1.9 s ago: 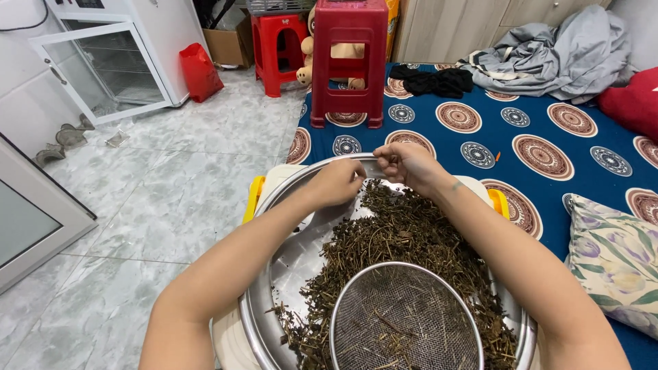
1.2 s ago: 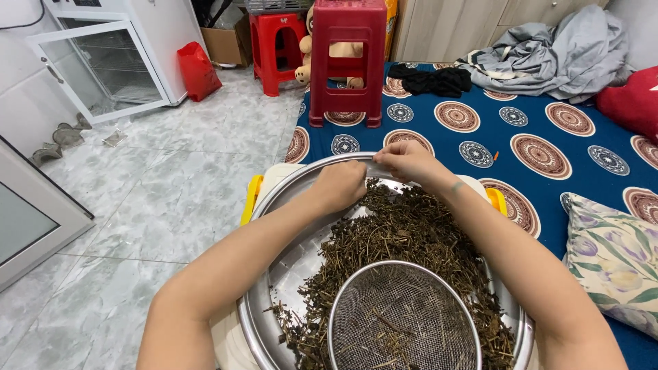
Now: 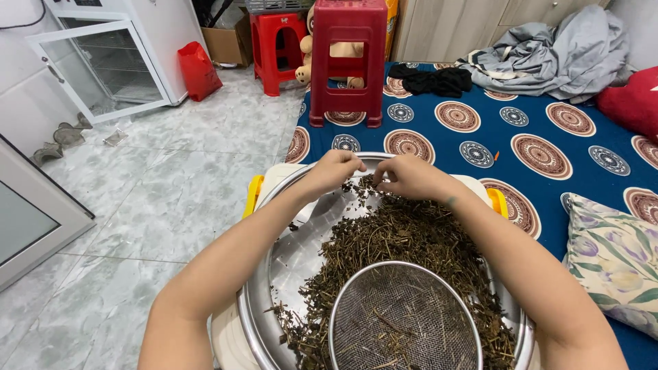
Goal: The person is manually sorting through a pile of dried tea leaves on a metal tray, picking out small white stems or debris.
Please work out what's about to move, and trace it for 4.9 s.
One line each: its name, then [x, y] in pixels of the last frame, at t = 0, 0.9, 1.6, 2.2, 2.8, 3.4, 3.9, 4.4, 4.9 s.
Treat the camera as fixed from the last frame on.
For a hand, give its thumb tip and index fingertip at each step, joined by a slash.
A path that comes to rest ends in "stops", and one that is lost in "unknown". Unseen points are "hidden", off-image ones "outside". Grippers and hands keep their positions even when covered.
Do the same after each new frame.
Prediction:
left hand: [359, 164]/[362, 172] [359, 184]/[360, 182] [360, 154]/[353, 163] [357, 171]/[362, 170] [357, 179]/[355, 176] [366, 154]/[343, 168] [364, 197]/[365, 194] [362, 184]/[357, 175] [357, 164]/[358, 165]
right hand: [378, 188]/[377, 184] [383, 158]/[385, 165] [386, 142]/[387, 150] [391, 137]/[390, 148] [380, 141]/[385, 151] [395, 137]/[398, 146] [381, 175]/[374, 179] [374, 193]/[371, 190] [365, 164]/[365, 169]

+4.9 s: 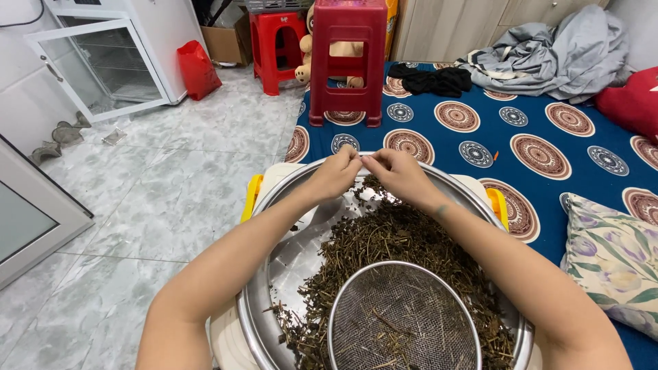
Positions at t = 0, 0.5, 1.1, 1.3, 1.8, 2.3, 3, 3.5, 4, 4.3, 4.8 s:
left hand: [357, 163]/[358, 164] [365, 194]/[369, 193] [364, 195]/[361, 197] [361, 196]/[360, 196] [365, 185]/[359, 180] [339, 160]/[342, 156] [353, 191]/[356, 191] [356, 179]/[350, 174] [359, 167]/[361, 169] [358, 162]/[360, 166] [351, 164]/[350, 165]
right hand: [365, 163]/[365, 169] [387, 145]/[387, 152] [390, 143]/[386, 148] [389, 144]/[384, 150] [383, 150]/[382, 155] [369, 188]/[364, 184] [375, 187]/[374, 186] [371, 172]/[376, 175] [376, 158]/[366, 164] [364, 162]/[361, 159] [379, 153]/[377, 155]

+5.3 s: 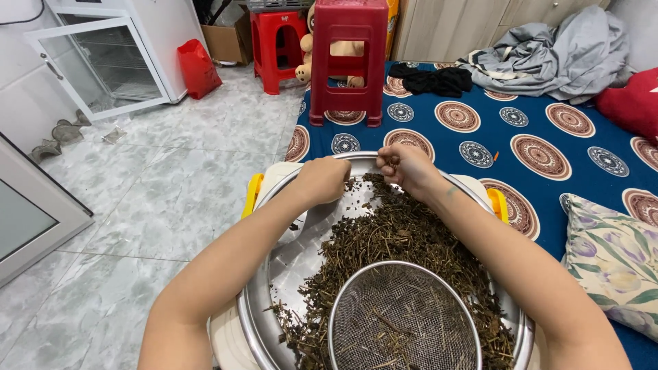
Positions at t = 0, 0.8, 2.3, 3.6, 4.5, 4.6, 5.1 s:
small clump of dried tea leaves: [371, 181] [372, 182] [361, 184] [359, 183] [357, 187] [358, 187] [364, 189]
left hand: [339, 182]/[344, 182] [350, 186]/[348, 191] [341, 193]/[341, 196] [335, 187]/[339, 185] [338, 156]/[338, 155] [332, 155]/[337, 153] [355, 187]/[357, 184]
right hand: [382, 152]/[376, 152] [379, 159]/[374, 160] [368, 179]/[359, 175] [368, 181]/[362, 178] [369, 187]/[359, 188] [370, 189]/[360, 191] [378, 181]/[365, 183]

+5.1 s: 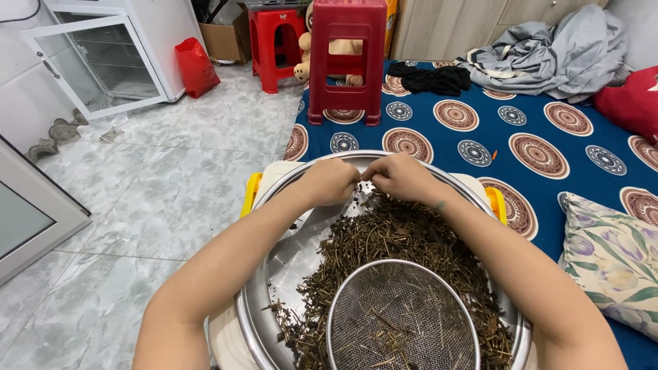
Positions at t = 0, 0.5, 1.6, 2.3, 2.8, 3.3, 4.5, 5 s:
left hand: [353, 186]/[356, 183] [356, 182]/[350, 174] [351, 179]/[355, 177] [358, 172]/[354, 173] [351, 163]/[347, 174] [371, 132]/[370, 150] [351, 147]/[350, 166] [347, 164]/[344, 179]
right hand: [376, 180]/[364, 182] [383, 176]/[378, 176] [373, 182]/[370, 179] [392, 159]/[382, 152] [581, 120]/[569, 106] [592, 168]/[586, 156] unknown

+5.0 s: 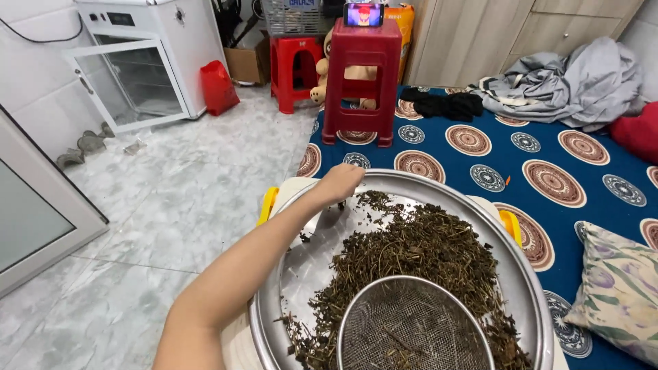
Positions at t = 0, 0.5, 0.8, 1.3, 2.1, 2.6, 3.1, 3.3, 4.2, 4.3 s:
left hand: [361, 178]/[358, 193] [365, 178]/[361, 181] [369, 178]/[361, 183] [371, 177]/[368, 186] [361, 182]/[369, 189] [361, 210]/[359, 206] stops

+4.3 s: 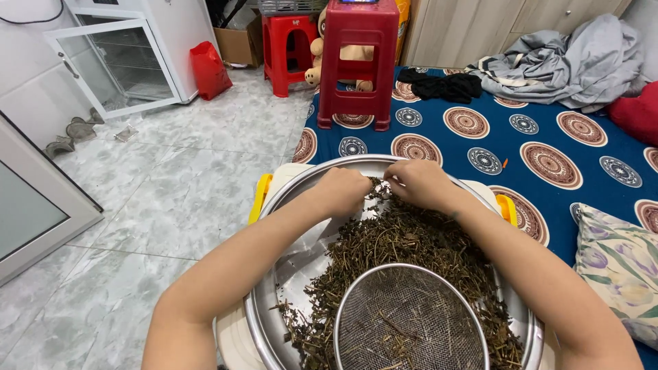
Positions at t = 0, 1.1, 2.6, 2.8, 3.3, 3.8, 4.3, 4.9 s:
left hand: [360, 197]/[358, 196] [363, 168]/[359, 172] [358, 158]/[352, 162] [367, 155]/[347, 162] [367, 158]/[367, 167] [367, 166]/[374, 168] [377, 171]/[384, 175] [365, 159]/[364, 167]
right hand: [389, 182]/[389, 178] [408, 157]/[411, 159] [385, 191]/[381, 187] [386, 188]/[387, 188] [388, 175]/[387, 175] [388, 177]/[387, 173] [381, 173]/[378, 174] [385, 187]/[382, 183]

